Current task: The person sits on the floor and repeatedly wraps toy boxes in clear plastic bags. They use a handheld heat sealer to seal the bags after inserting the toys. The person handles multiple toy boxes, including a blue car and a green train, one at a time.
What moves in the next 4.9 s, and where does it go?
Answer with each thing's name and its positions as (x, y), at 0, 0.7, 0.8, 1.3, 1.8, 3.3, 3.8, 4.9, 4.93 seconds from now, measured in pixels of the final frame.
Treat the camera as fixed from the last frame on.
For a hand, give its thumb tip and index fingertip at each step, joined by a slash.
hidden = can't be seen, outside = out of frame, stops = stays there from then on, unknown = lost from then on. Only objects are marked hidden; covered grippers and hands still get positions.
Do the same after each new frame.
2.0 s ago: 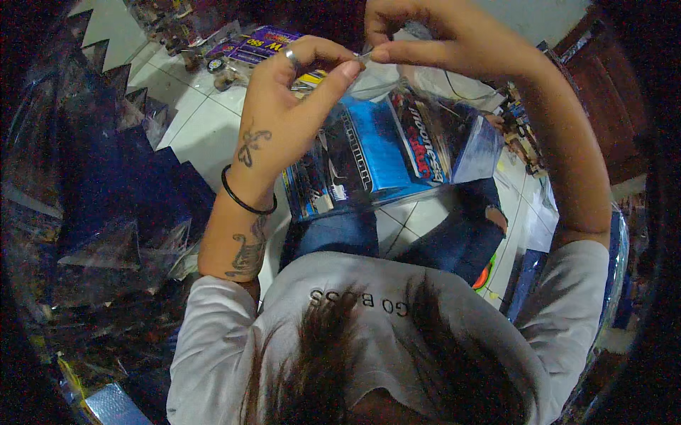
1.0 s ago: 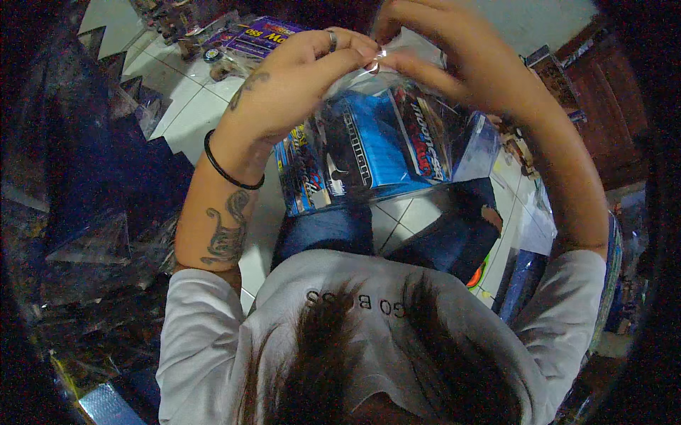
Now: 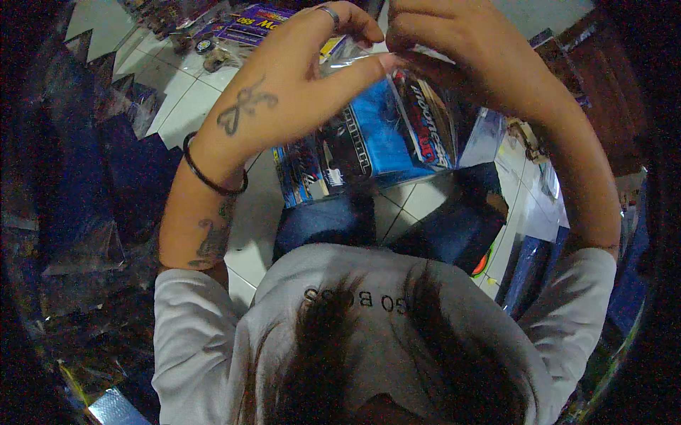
left hand: (376, 66)/(369, 55) (315, 74)/(300, 54) (342, 82)/(338, 65) (357, 78)/(352, 57) (310, 103)/(307, 82) (334, 106)/(328, 92) (371, 90)/(364, 80) (332, 116)/(325, 106) (324, 117)/(316, 107)
right hand: (407, 65)/(405, 46) (394, 81)/(387, 69) (393, 87)/(387, 73) (405, 75)/(403, 57) (391, 97)/(388, 79) (408, 94)/(400, 76) (408, 90)/(401, 77) (417, 110)/(417, 93) (416, 109)/(418, 94)

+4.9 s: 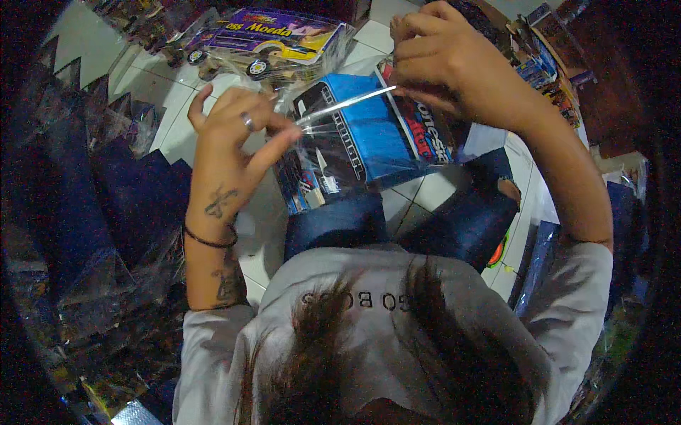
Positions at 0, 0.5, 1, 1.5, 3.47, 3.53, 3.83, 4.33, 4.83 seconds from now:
blue toy truck in clear plastic bag: (379, 132) (382, 136) (395, 136) (378, 134) (373, 133) (372, 133) (380, 134) (375, 135) (386, 130)
left hand: (313, 123)/(304, 113) (358, 92)/(356, 88) (363, 105)/(357, 99) (283, 136)/(273, 130) (276, 132)/(261, 127) (308, 110)/(294, 101) (372, 101)/(364, 92) (364, 85)/(359, 86) (363, 106)/(356, 101)
right hand: (411, 103)/(412, 86) (395, 90)/(399, 77) (433, 92)/(431, 77) (407, 105)/(410, 93) (405, 102)/(403, 93) (403, 100)/(402, 91) (404, 97)/(402, 88) (400, 99)/(379, 81) (418, 91)/(421, 77)

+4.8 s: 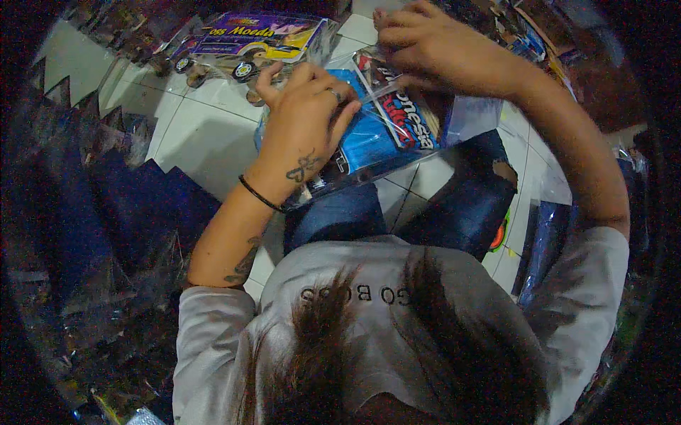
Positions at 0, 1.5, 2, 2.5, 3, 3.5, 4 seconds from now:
blue toy truck in clear plastic bag: (378, 127) (403, 96) (397, 112) (376, 144) (388, 132) (385, 125) (384, 132)
green and orange tape dispenser: (498, 238) (498, 238) (495, 221) (404, 108) (285, 109) (287, 115) (448, 246)
left hand: (353, 105)/(346, 101) (311, 152)/(294, 122) (362, 201)/(338, 142) (388, 202)/(374, 148) (399, 205)/(390, 152) (397, 204)/(386, 151) (384, 201)/(378, 149)
right hand: (406, 86)/(408, 72) (310, 179)/(302, 138) (491, 233)/(499, 239) (467, 72)/(461, 32) (282, 72)/(305, 46) (273, 94)/(302, 69) (457, 284)/(456, 242)

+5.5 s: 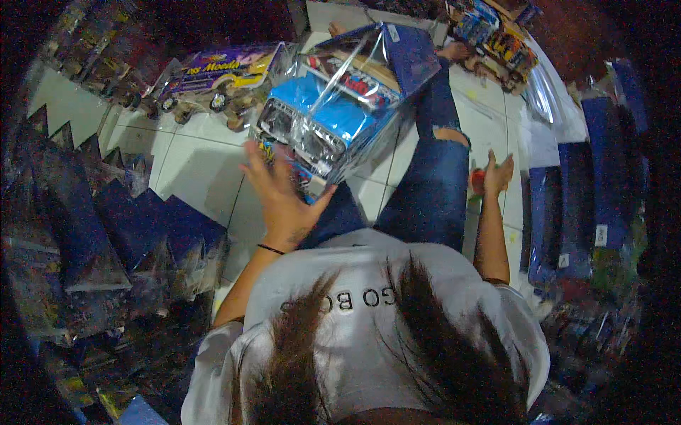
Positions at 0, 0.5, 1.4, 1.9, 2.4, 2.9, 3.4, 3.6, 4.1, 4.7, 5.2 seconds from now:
blue toy truck in clear plastic bag: (340, 101) (356, 97) (288, 69) (235, 54) stops
green toy truck in clear plastic bag: (628, 122) (628, 122) (628, 122) (634, 162) hidden (436, 85) (425, 143) (430, 150) (414, 166) (480, 104) (488, 89)
left hand: (331, 188)/(279, 150) (238, 119)/(228, 122) unknown
right hand: (486, 152)/(505, 154) (473, 105)/(450, 96) (292, 69)/(314, 57) unknown

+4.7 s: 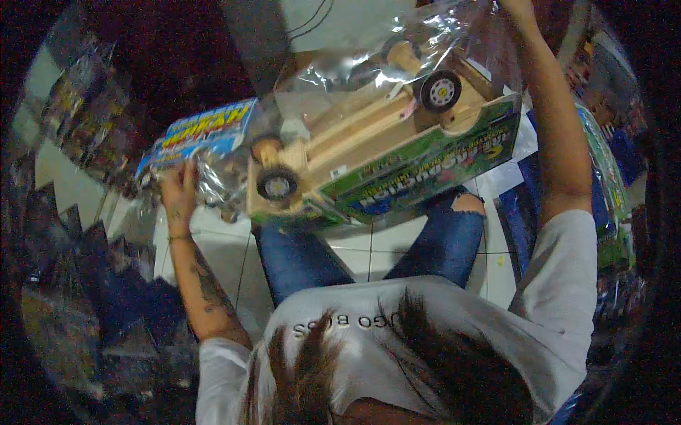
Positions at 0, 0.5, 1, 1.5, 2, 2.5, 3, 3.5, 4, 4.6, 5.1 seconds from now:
green toy truck in clear plastic bag: (383, 149) (384, 146) (360, 153) (317, 143) (346, 152) (344, 149) (339, 150) (369, 152) (366, 139) (361, 151) (354, 149)
left hand: (193, 165)/(192, 170) (364, 129)/(338, 101) (241, 112)/(257, 111) (198, 130)/(222, 121) (222, 125)/(246, 115) (221, 125)/(242, 123) (203, 137)/(225, 128) (242, 150)/(267, 127) (370, 212)/(326, 146) (383, 176)/(339, 101) (400, 132)/(357, 87)
right hand: outside (243, 81)/(233, 74) (427, 82)/(425, 83) (399, 138)/(404, 126) (426, 120)/(410, 82) (428, 91)/(416, 65) (424, 111)/(421, 108) (482, 50)/(484, 19) (382, 50)/(386, 42) (380, 77)/(383, 70) (397, 104)/(380, 84)

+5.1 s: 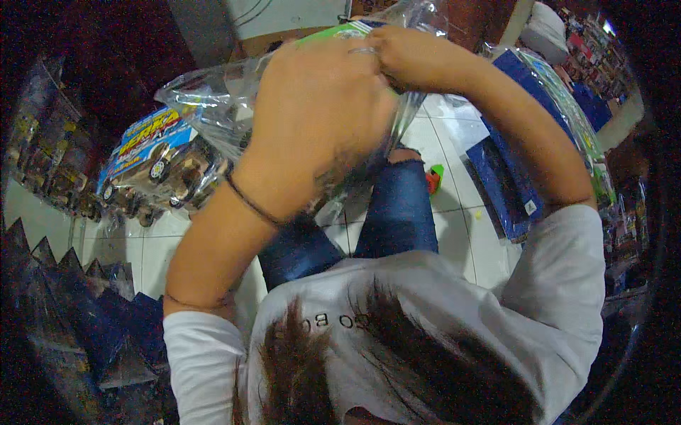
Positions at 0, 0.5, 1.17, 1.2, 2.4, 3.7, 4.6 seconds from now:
green toy truck in clear plastic bag: (346, 117) (356, 92) (329, 97) (328, 97) (320, 105) (307, 108) (344, 140)
green and orange tape dispenser: (434, 178) (434, 178) outside (378, 1) (431, 228) hidden hidden
left hand: (400, 93)/(349, 55) (368, 112)/(340, 78) (385, 129)/(360, 90) (386, 129)/(360, 91) (373, 103)/(386, 62) outside (191, 154)/(187, 169)
right hand: (377, 73)/(358, 55) (454, 129)/(472, 126) (488, 14)/outside outside (439, 212)/(433, 180) (378, 204)/(369, 194) (414, 81)/(425, 54)

